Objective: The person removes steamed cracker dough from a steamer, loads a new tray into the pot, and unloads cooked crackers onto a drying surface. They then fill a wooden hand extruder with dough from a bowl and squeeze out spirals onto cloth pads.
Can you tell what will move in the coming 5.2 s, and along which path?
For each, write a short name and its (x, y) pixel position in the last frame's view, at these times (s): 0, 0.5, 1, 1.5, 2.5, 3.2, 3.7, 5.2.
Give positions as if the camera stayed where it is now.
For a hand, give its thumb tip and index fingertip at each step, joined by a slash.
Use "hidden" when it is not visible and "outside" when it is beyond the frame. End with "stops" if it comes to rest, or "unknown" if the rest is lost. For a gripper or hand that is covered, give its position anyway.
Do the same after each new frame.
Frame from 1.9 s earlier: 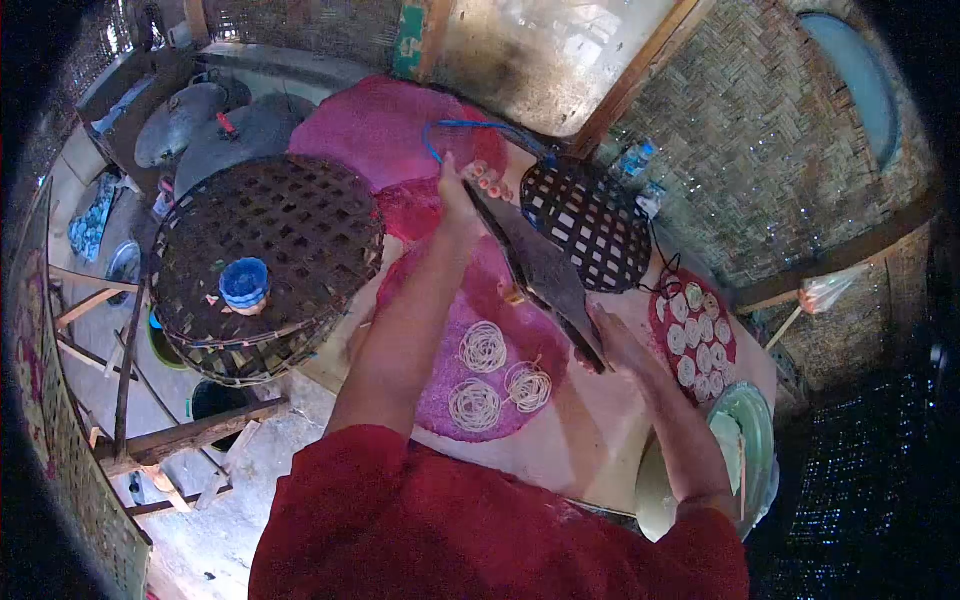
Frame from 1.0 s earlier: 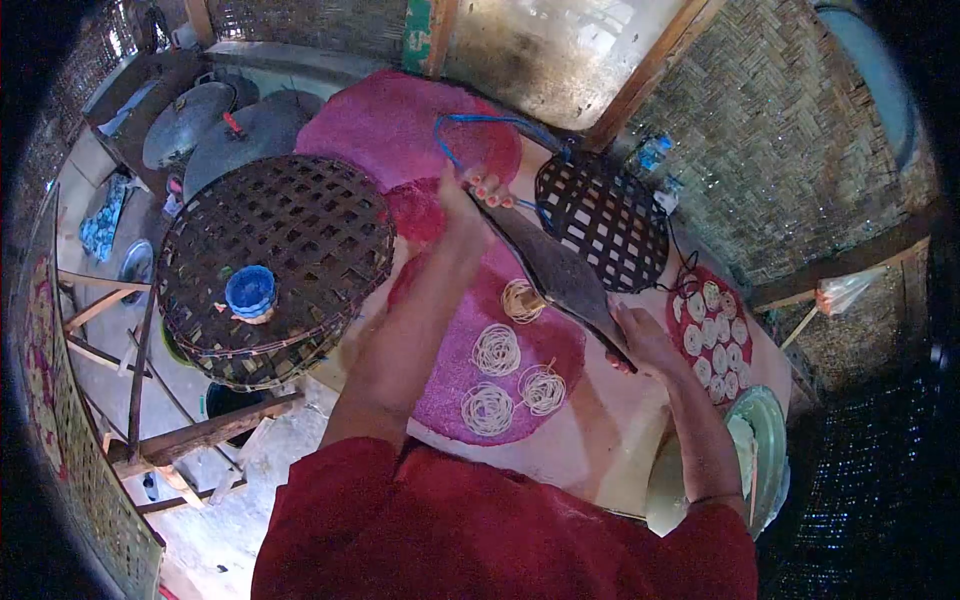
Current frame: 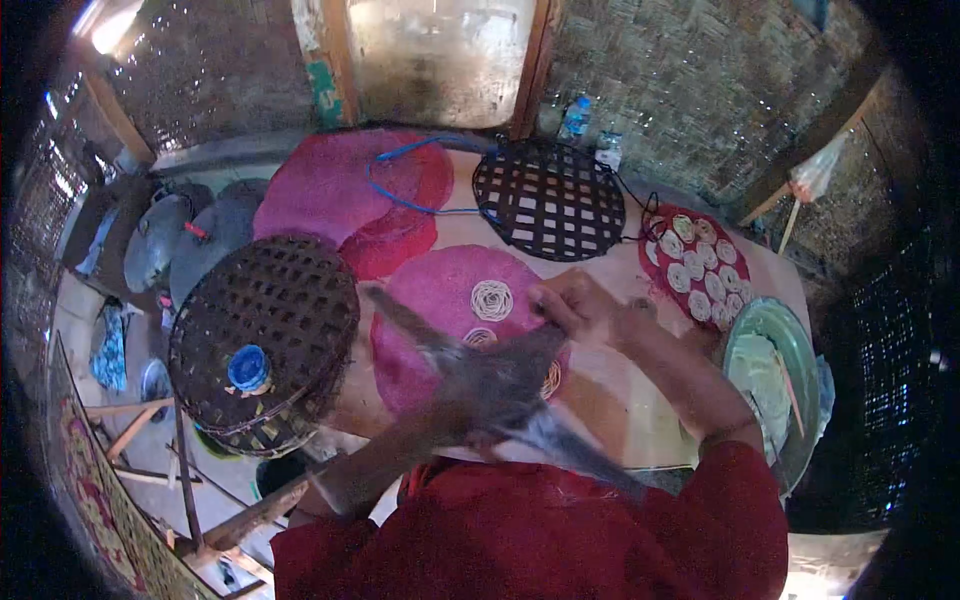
wooden extruder half with brass barrel: (487, 393) (470, 380) (167, 349) (170, 430) (194, 438) (256, 281) (701, 299) (840, 401)
wooden extruder half with white plunger: (502, 375) (696, 378) (437, 298) (332, 376) (337, 380) (445, 322) hidden (821, 323)
dough knife with wooden handle: hidden (777, 443) (777, 443) (777, 443) (777, 443) (776, 442) (768, 437) (832, 424)
raw dough spiral: (549, 378) (549, 378) (549, 378) (534, 377) (536, 400) hidden hidden hidden
left hand: (490, 375)/(494, 350) (475, 400)/(478, 382) (258, 361)/(236, 272) (214, 429)/(199, 391) (297, 386)/(282, 360) (591, 294)/(590, 268) (730, 301)/(741, 285) (843, 395)/(852, 375)
right hand: (528, 311)/(533, 310) (678, 258)/(686, 212) (584, 321)/(583, 296) (552, 383)/(554, 362) (542, 407)/(545, 390) (790, 465)/(791, 463) (782, 450)/(777, 435) (848, 479)/(862, 448)

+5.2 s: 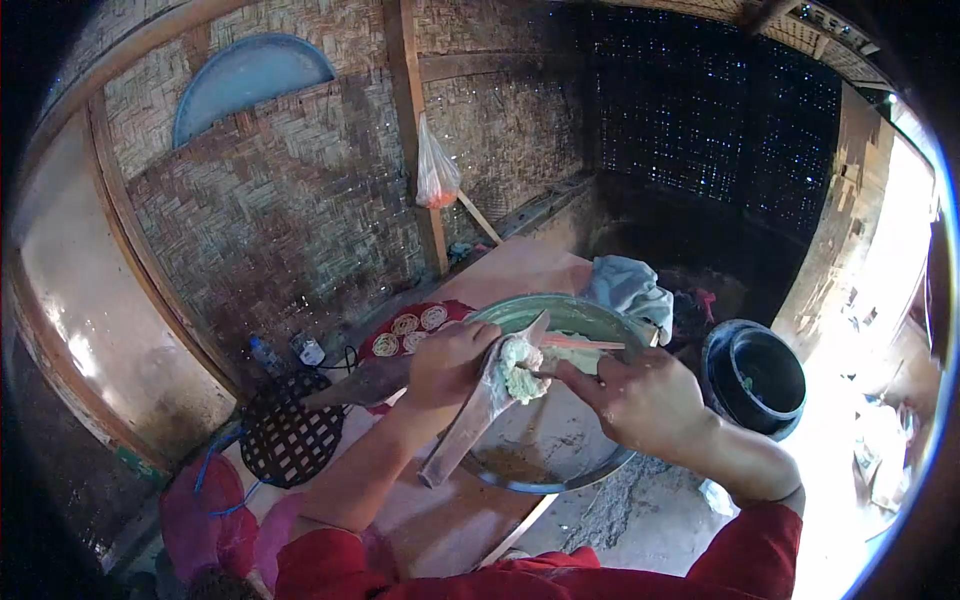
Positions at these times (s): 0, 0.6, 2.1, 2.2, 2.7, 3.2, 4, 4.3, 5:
wooden extruder half with brass barrel: (507, 367) (509, 367) (238, 420) (246, 469) (320, 565) (249, 563) (231, 495) stops
wooden extruder half with white plunger: (367, 384) (371, 384) (354, 516) (357, 522) (337, 513) (333, 515) (336, 569) stops
dough knife with wooden handle: (549, 374) (552, 372) (589, 404) stops
left hand: (502, 360)/(492, 336) (496, 355)/(495, 332) (249, 431)/(253, 417) (268, 472)/(262, 460) (336, 580)/(316, 561) (272, 560)/(272, 559) (247, 502)/(253, 499) stops
right hand: (613, 396)/(575, 368) (619, 392)/(586, 366) (391, 492)/(369, 526) (384, 496)/(361, 541) (353, 485)/(336, 526) (349, 493)/(322, 532) (371, 555)/(356, 556) (408, 574)/(363, 581) (398, 568)/(352, 576)

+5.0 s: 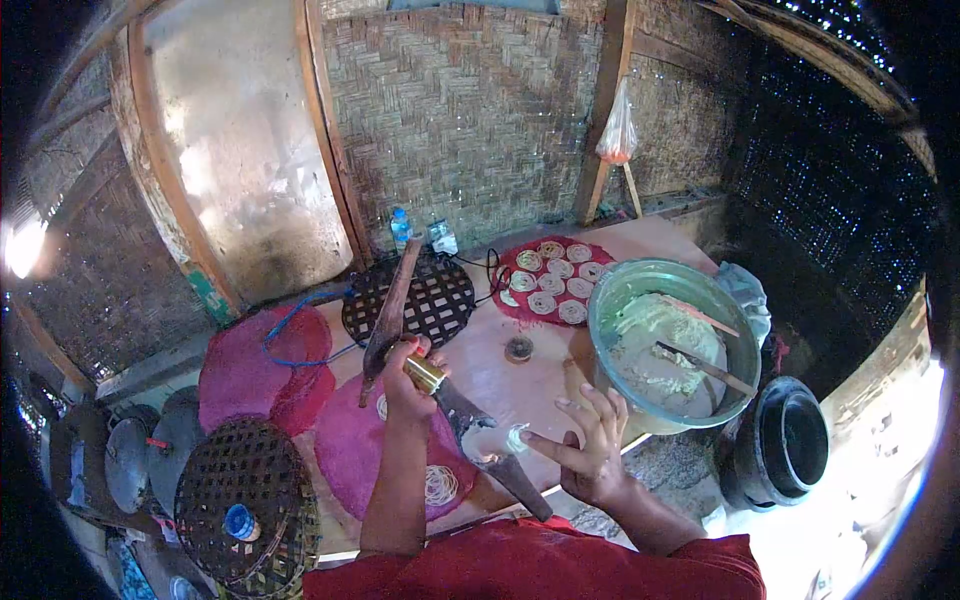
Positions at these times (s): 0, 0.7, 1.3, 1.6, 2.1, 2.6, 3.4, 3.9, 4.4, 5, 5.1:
wooden extruder half with brass barrel: (389, 325) (378, 323) (375, 323) (376, 323) (373, 324) (373, 325) (427, 429) (448, 460) (436, 415) (423, 408) (424, 411)
wooden extruder half with white plunger: (480, 436) (468, 431) (464, 430) (463, 430) (461, 431) (460, 433) (522, 361) (439, 412) (460, 365) (432, 378) (434, 384)
left hand: (411, 343)/(411, 345) (398, 339)/(402, 343) (396, 337)/(399, 341) (396, 338)/(398, 343) (394, 341)/(396, 343) (392, 342)/(394, 346) (446, 438)/(435, 409) (473, 478)/(466, 449) (307, 311)/(362, 288) (322, 355)/(346, 347) (321, 359)/(345, 351)
right hand: (578, 439)/(529, 440) (561, 427)/(521, 430) (553, 422)/(508, 425) (548, 421)/(505, 427) (543, 423)/(502, 424) (530, 423)/(506, 410) (545, 379)/(525, 395) (477, 450)/(467, 402) (521, 369)/(494, 435) (478, 377)/(482, 406) (479, 380)/(485, 411)

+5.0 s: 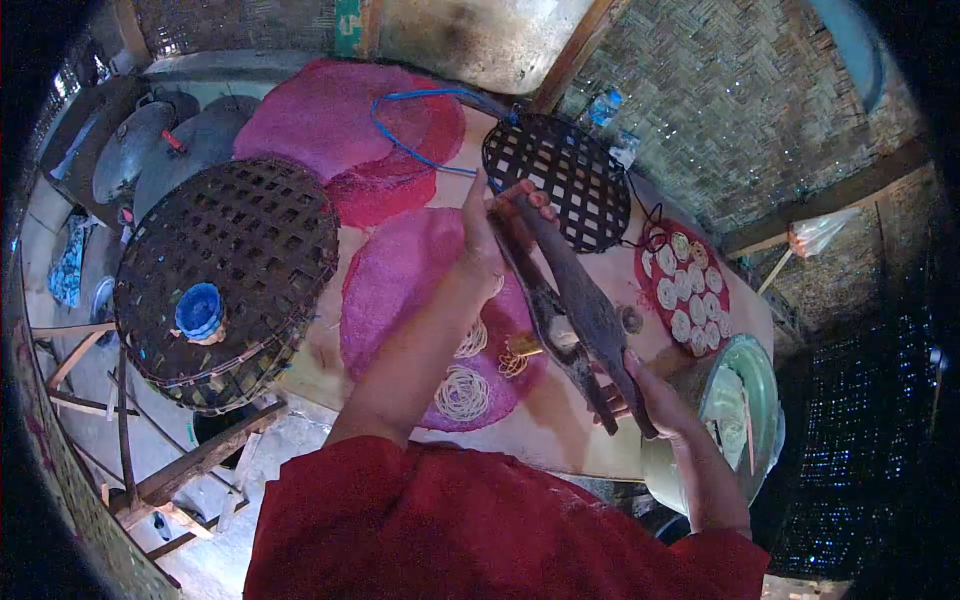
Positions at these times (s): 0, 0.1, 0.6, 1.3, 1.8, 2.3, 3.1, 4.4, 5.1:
wooden extruder half with brass barrel: (552, 333) (555, 341) (549, 349) (562, 303) (579, 285) (570, 285) (541, 222) (519, 201) (502, 179)
wooden extruder half with white plunger: (591, 312) (594, 324) (585, 340) (583, 286) (594, 265) (584, 270) (552, 206) (531, 186) (510, 164)
left hand: (475, 171)/(521, 190) (472, 176)/(520, 195) (477, 182)/(514, 207) (481, 154)/(514, 173) (482, 145)/(514, 161) (475, 158)/(506, 176) (450, 114)/(473, 125) (425, 88)/(447, 102) (399, 85)/(412, 95)
right hand: (633, 352)/(593, 371) (639, 360)/(597, 381) (629, 375)/(602, 409) (629, 306)/(602, 343) (643, 296)/(630, 335) (629, 300)/(622, 342) (596, 223)/(593, 270) (573, 194)/(567, 245) (553, 164)/(568, 219)

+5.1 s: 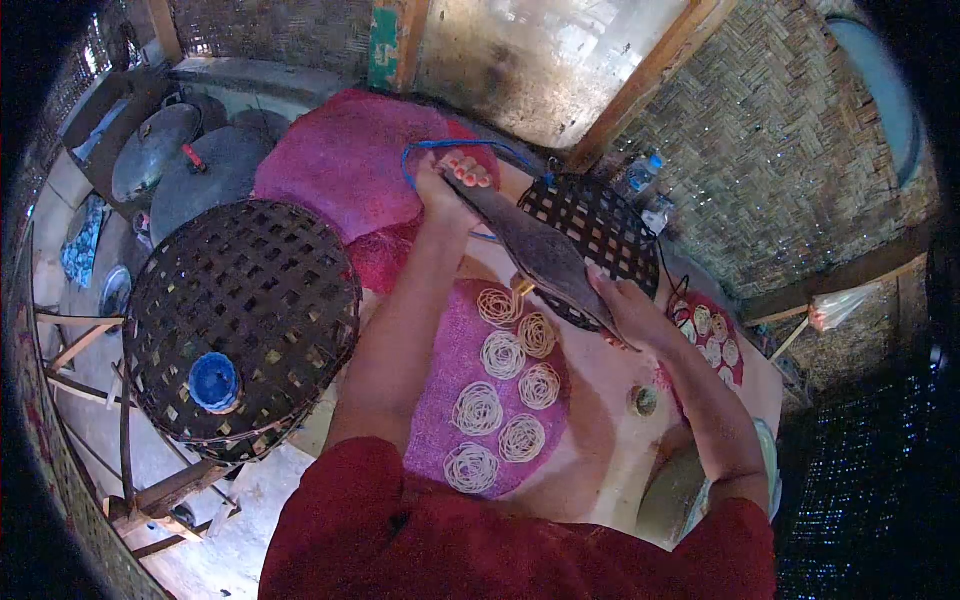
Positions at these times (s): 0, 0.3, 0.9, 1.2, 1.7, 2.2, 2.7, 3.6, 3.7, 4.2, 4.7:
wooden extruder half with brass barrel: (537, 276) (532, 288) (504, 266) (540, 404) (717, 551) (777, 478) (799, 417) (761, 490) (765, 506) (791, 535) (788, 537)
wooden extruder half with white plunger: (547, 259) (542, 272) (513, 249) (566, 390) (750, 586) (807, 589) (763, 465) (786, 450) (788, 449) (798, 499) (795, 501)
dough knife with wooden handle: hidden hidden hidden hidden hidden outside (730, 543) (731, 569) (739, 578) (801, 570) (804, 585)
left hand: (434, 149)/(448, 164) (422, 167)/(436, 183) (374, 136)/(418, 145) (594, 419)/(592, 392) (717, 583)/(725, 572) (760, 507)/(776, 495) (789, 435)/(796, 403) (769, 482)/(783, 466) (774, 487)/(786, 479) (784, 545)/(806, 523) (796, 529)/(809, 519)
right hand: (593, 269)/(600, 323) (588, 281)/(595, 335) (573, 271)/(569, 322) (666, 408)/(663, 403) outside/(751, 564) unknown

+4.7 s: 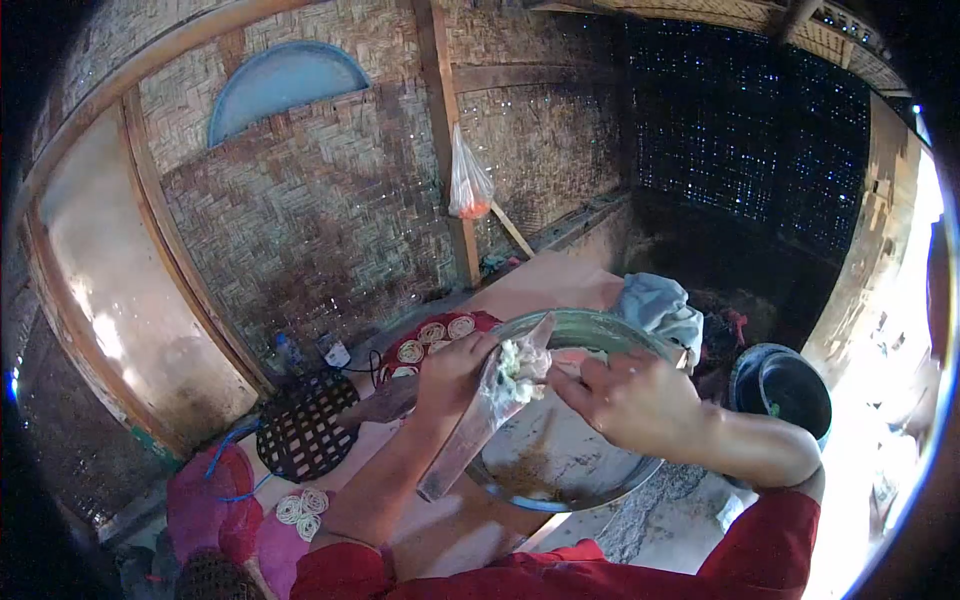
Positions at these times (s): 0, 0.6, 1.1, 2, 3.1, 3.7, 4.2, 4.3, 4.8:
wooden extruder half with brass barrel: (507, 379) (537, 380) (503, 324) (265, 306) (328, 591) (303, 574) (259, 520) (260, 526) (273, 543)
wooden extruder half with white plunger: (382, 402) (408, 393) (405, 403) (396, 429) (307, 558) (283, 532) (250, 491) (248, 495) (262, 511)
dough knife with wooden handle: (546, 382) (580, 377) (562, 352) (609, 429) hidden hidden hidden hidden hidden
stack of round woven bamboo trays: (218, 577) (218, 577) (218, 577) (218, 577) (218, 577) (218, 577) outside outside outside
left hand: (503, 366)/(494, 344) (527, 360)/(522, 340) (526, 338)/(509, 304) (288, 336)/(289, 330) outside/(353, 584) (199, 581)/(211, 551) outside outside unknown
right hand: (597, 397)/(572, 371) (630, 391)/(602, 368) (602, 396)/(589, 360) (508, 493)/(494, 438) (320, 577)/(326, 550) (295, 535)/(312, 558) (269, 506)/(273, 536) (267, 509)/(272, 540) (282, 528)/(295, 563)

